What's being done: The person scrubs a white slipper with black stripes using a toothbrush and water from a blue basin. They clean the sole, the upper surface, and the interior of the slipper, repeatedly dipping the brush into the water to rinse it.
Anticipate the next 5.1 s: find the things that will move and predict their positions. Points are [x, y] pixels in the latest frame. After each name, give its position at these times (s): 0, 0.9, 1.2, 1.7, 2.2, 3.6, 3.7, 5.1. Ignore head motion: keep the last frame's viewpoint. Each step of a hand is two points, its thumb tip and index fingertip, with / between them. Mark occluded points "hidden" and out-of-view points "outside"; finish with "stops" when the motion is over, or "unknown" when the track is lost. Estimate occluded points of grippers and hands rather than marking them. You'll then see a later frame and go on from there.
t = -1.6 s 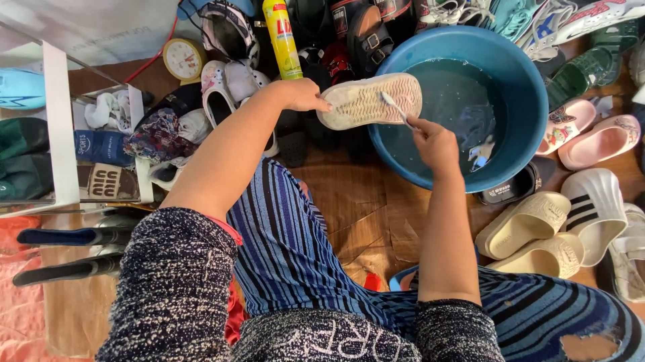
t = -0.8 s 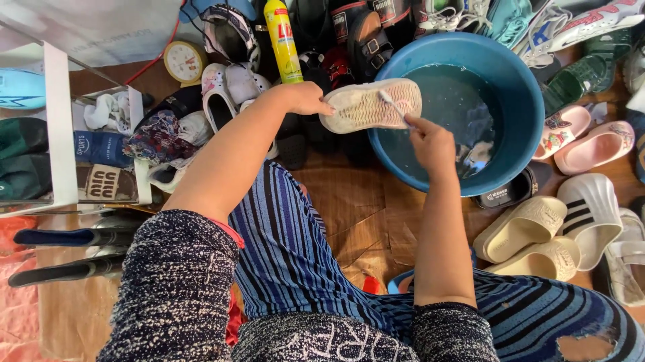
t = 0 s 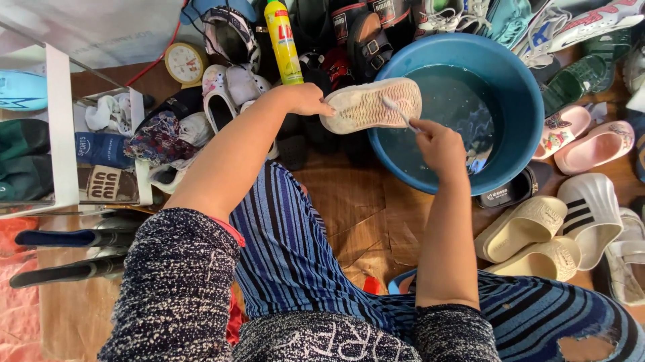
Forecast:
white and purple toothbrush: [404, 118] [396, 124] [389, 121] [385, 121] [384, 127] [386, 130] [374, 130] [387, 111]
left hand: [335, 114]/[318, 107] [336, 114]/[319, 110] [336, 114]/[319, 110] [341, 110]/[322, 105] [339, 110]/[320, 105] [343, 109]/[321, 106] [344, 107]/[323, 105] [343, 107]/[326, 97]
right hand: [423, 137]/[415, 122] [416, 144]/[406, 131] [405, 141]/[397, 127] [400, 141]/[393, 127] [407, 146]/[396, 133] [407, 149]/[396, 135] [395, 151]/[385, 136] [391, 137]/[392, 121]

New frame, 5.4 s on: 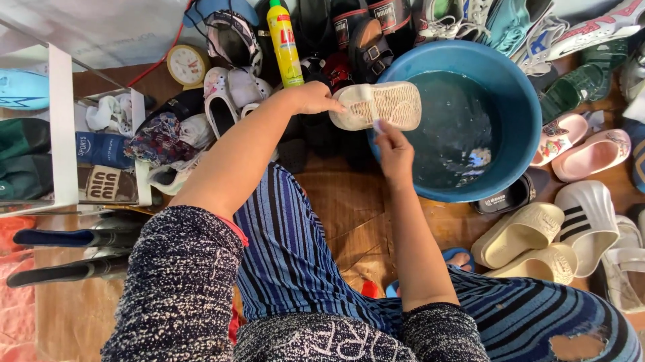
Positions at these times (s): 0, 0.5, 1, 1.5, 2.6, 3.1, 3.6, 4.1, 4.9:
white slipper with black stripes: [375, 107] [375, 104] [373, 104] [373, 101] [376, 108] [375, 112] [377, 125] stops
white and purple toothbrush: [375, 117] [368, 124] [375, 137] [372, 136] [396, 119] [409, 117] [414, 121] [455, 148] [386, 134]
left hand: [345, 111]/[330, 103] [353, 102]/[327, 102] [347, 91]/[324, 93] [346, 90]/[323, 92] [349, 118]/[328, 111] [342, 123]/[323, 116] [339, 138]/[326, 120] [343, 141]/[332, 122] [342, 140]/[335, 121]
right hand: [381, 138]/[381, 122] [378, 144]/[375, 131] [386, 153]/[383, 141] [383, 154]/[380, 140] [400, 143]/[401, 128] [410, 143]/[412, 125] [426, 147]/[423, 133] [462, 161]/[458, 153] [406, 155]/[398, 142]

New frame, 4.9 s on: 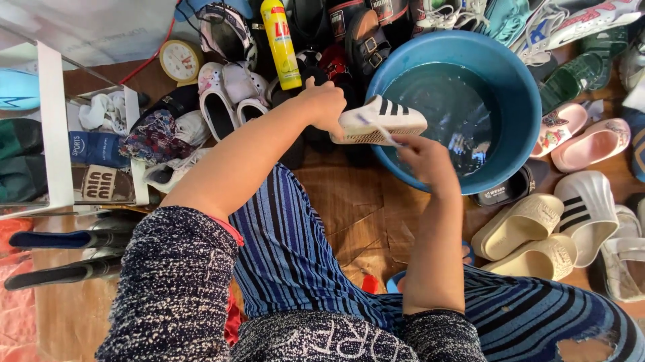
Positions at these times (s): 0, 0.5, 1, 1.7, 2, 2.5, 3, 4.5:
white and purple toothbrush: [384, 132] [424, 136] [441, 139] [406, 137] [427, 136] [432, 135] [435, 145] [411, 124]
left hand: [340, 139]/[332, 120] [340, 139]/[329, 120] [338, 138]/[330, 121] [349, 130]/[341, 114] [339, 132]/[334, 119] [330, 139]/[325, 122] [326, 141]/[321, 122] [346, 106]/[333, 99]
right hand: [404, 152]/[396, 140] [433, 153]/[429, 139] [451, 159]/[448, 146] [417, 151]/[409, 135] [439, 155]/[433, 142] [441, 156]/[436, 143] [446, 160]/[442, 152] [411, 145]/[415, 131]

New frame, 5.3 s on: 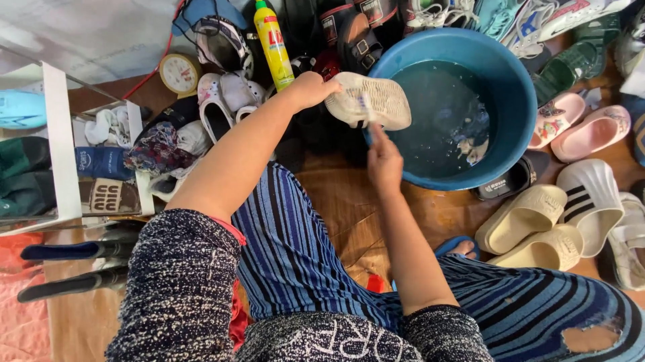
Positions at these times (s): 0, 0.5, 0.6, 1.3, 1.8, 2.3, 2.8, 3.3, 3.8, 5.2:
white slipper with black stripes: [369, 101] [366, 98] [365, 99] [370, 100] [371, 111] [374, 114] [376, 108] [376, 108] [378, 109] [373, 112]
white and purple toothbrush: [370, 117] [370, 117] [371, 116] [368, 86] [394, 82] [415, 155] [374, 107] [378, 108] [396, 112] [402, 116]
left hand: [340, 88]/[326, 91] [335, 74]/[323, 94] [337, 71]/[327, 95] [358, 84]/[339, 103] [357, 99]/[367, 80] [345, 102]/[343, 82] [346, 98]/[342, 80] [343, 100]/[339, 82] [347, 103]/[344, 80] [335, 101]/[332, 81]
right hand: [375, 147]/[376, 123] [375, 148]/[375, 127] [377, 148]/[377, 126] [355, 124]/[375, 101] [378, 122]/[392, 96] [429, 165]/[420, 158] [380, 131]/[382, 120] [383, 130]/[386, 120] [399, 134]/[404, 126] [404, 140]/[406, 124]

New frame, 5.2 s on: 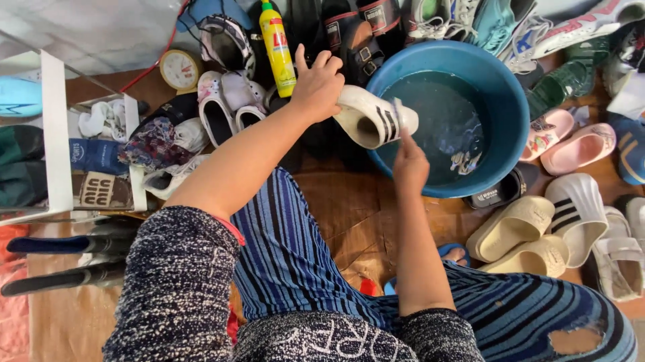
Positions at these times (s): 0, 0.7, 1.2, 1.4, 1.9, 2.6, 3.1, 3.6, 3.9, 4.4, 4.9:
white slipper with black stripes: [374, 118] [374, 121] [371, 123] [372, 123] [369, 119] [373, 128] [373, 118] [379, 118] [395, 121] [407, 141] [412, 146]
white and purple toothbrush: [401, 123] [423, 122] [413, 120] [373, 119] [384, 124] [386, 100] [390, 72] [378, 77] [372, 76] [410, 71] [398, 99]
left hand: [336, 106]/[334, 86] [337, 105]/[337, 83] [337, 99]/[337, 82] [335, 101]/[336, 81] [331, 99]/[333, 79] [375, 96]/[373, 99] [364, 77]/[364, 79] [356, 109]/[354, 88] [352, 113]/[351, 103] [378, 98]/[391, 90] [411, 110]/[411, 104]
right hand: [403, 147]/[405, 131] [421, 150]/[426, 134] [412, 149]/[415, 135] [376, 146]/[378, 130] [388, 149]/[390, 134] [393, 110]/[393, 98] [404, 137]/[409, 140] [383, 134]/[400, 130] [409, 138]/[416, 132] [425, 151]/[432, 135] [432, 154]/[441, 139]

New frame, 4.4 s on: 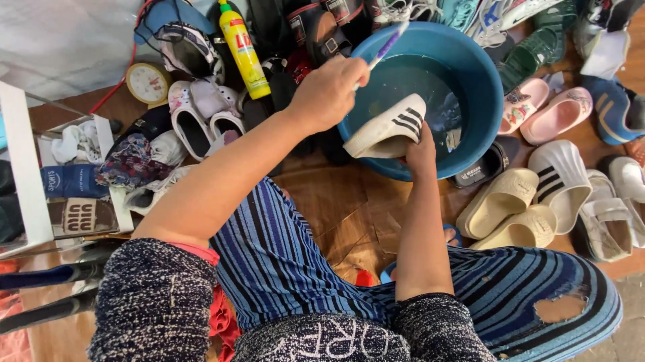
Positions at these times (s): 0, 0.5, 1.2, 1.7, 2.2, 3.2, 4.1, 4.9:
white slipper with black stripes: [389, 129] [395, 133] [399, 133] [395, 148] [392, 151] [391, 145] stops
white and purple toothbrush: [377, 58] [369, 88] [371, 132] [374, 152] [375, 148] [351, 131] [370, 129] [370, 157]
left hand: [349, 89]/[360, 80] [383, 99]/[381, 93] [371, 119]/[386, 122] [363, 149]/[360, 157] [372, 142]/[358, 152] [357, 131]/[351, 140] [371, 129]/[352, 140] [367, 155]/[353, 163]
right hand: [408, 138]/[414, 120] [416, 140]/[423, 123] [418, 133]/[428, 123] [415, 142]/[415, 132] [416, 146]/[411, 128] [398, 165]/[400, 159] [398, 159]/[399, 157] [399, 158]/[398, 156]

